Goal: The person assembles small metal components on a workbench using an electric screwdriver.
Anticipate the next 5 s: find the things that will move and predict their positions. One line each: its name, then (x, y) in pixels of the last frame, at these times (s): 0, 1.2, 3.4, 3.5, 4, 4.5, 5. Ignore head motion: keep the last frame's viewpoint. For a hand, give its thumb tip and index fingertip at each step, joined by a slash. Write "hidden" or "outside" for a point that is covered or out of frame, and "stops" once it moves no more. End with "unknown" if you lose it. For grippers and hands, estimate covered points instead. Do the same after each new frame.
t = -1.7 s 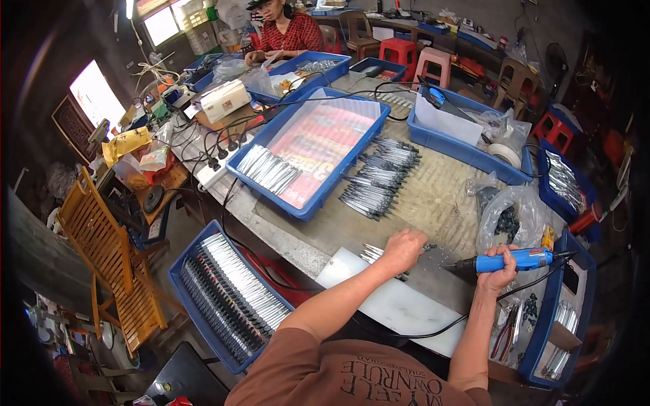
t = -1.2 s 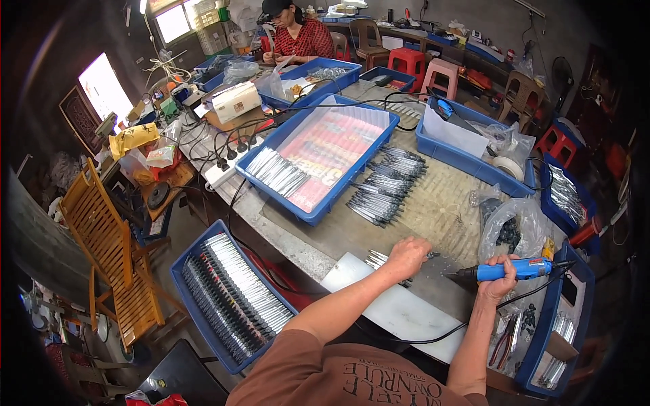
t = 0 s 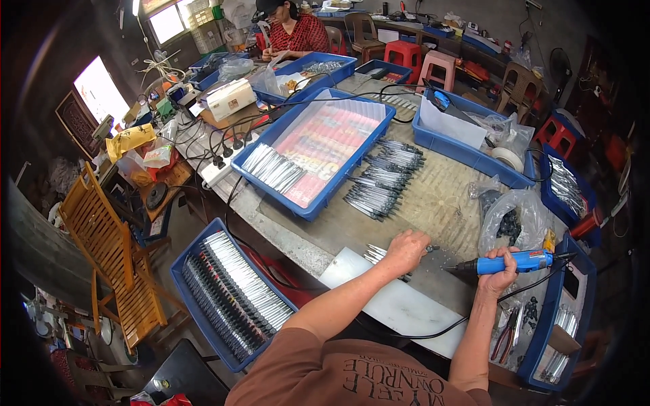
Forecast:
blue electric screwdriver: (508, 264) (509, 264) (503, 248) (503, 245) (491, 231) (490, 230) (483, 217)
right hand: (508, 252)/(512, 245) (505, 254)/(510, 248) (493, 239)/(500, 231) (491, 235)/(498, 228) (474, 225)/(483, 214) (473, 224)/(482, 214) (457, 217)/(469, 208)

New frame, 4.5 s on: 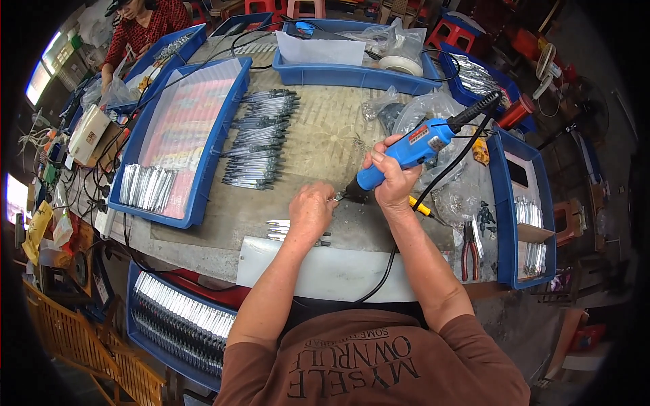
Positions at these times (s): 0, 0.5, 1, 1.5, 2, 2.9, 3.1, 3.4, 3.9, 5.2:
blue electric screwdriver: (403, 154) (388, 142) (355, 132) (412, 158) (433, 171) (411, 164) (410, 164) (404, 162) (367, 137) (444, 181)
silver drawing compass with dark head: (332, 199) (333, 199) (332, 200) (333, 197) (339, 208) (339, 208) (340, 207) (339, 208) (340, 209) (306, 225)
left hand: (334, 203)/(330, 199) (334, 203)/(330, 198) (334, 202)/(332, 198) (331, 200)/(328, 196) (339, 211)/(337, 206) (340, 210)/(337, 206) (340, 211)/(337, 206) (340, 211)/(337, 207) (342, 210)/(338, 207) (304, 232)/(304, 224)
right hand: (379, 154)/(387, 138) (356, 153)/(367, 138) (330, 153)/(338, 142) (375, 162)/(389, 145) (404, 167)/(416, 152) (383, 166)/(394, 151) (381, 165)/(392, 150) (375, 164)/(387, 150) (341, 157)/(350, 146) (436, 172)/(440, 162)

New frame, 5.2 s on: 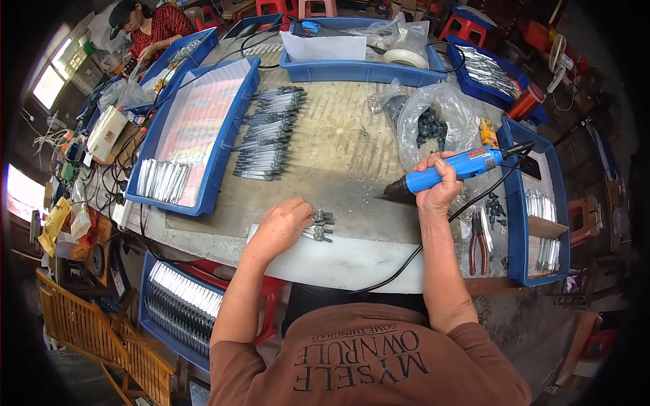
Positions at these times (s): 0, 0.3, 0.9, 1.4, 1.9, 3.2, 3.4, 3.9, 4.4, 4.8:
silver drawing compass with dark head: hidden hidden (268, 176) (271, 177) (272, 176) (306, 186) (315, 188) stops
left hand: (310, 221)/(310, 214) (308, 224)/(309, 218) (262, 179)/(260, 170) (268, 175)/(267, 164) (266, 175)/(265, 166) (325, 188)/(340, 176) (327, 190)/(345, 179) (326, 201)/(341, 194) (326, 204)/(341, 197) (331, 202)/(345, 194)

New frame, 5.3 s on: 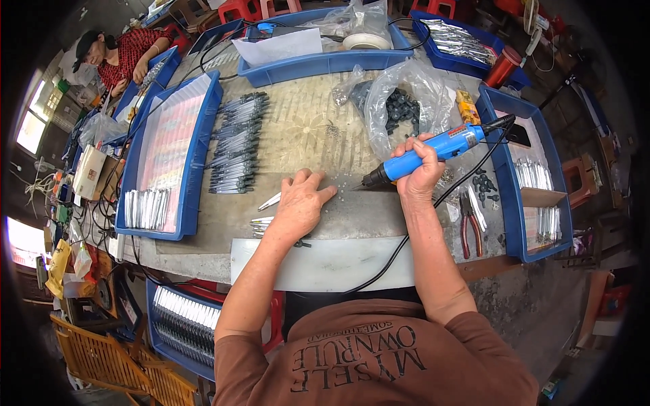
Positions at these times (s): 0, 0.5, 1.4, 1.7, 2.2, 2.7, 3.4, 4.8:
left hand: (317, 198)/(332, 186) (314, 199)/(328, 188) (308, 206)/(325, 193) (304, 210)/(322, 197) (309, 207)/(327, 193) (298, 211)/(318, 200) (303, 208)/(321, 195) (315, 203)/(331, 191)

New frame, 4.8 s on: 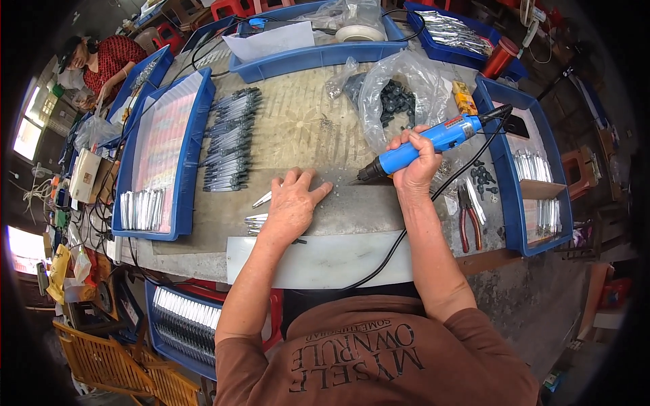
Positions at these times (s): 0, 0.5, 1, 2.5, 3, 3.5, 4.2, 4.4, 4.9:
silver drawing compass with dark head: (266, 198) (266, 198) (266, 198) (292, 190) (300, 194) stops
left hand: (310, 198)/(326, 186) (306, 198)/(322, 184) (304, 198)/(319, 185) (295, 195)/(293, 187) (303, 199)/(301, 191) (306, 200)/(300, 192) (304, 199)/(301, 192) (306, 200)/(302, 194) (309, 199)/(303, 193)

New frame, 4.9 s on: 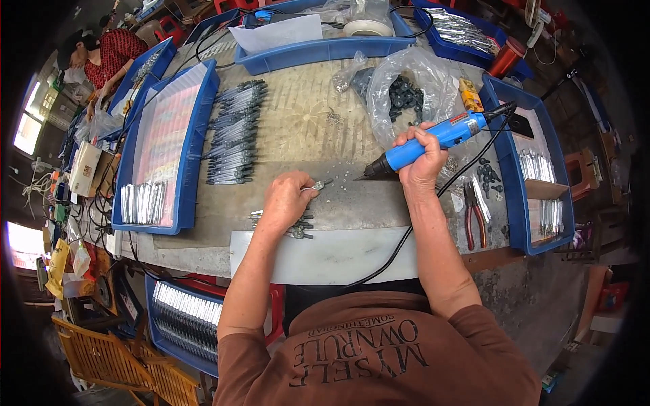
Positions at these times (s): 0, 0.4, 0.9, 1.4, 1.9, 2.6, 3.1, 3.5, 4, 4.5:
blue electric screwdriver: (432, 142) (432, 142) (422, 139) (378, 129) (368, 127) (372, 127) (370, 129) (370, 129) (359, 120) (324, 114)

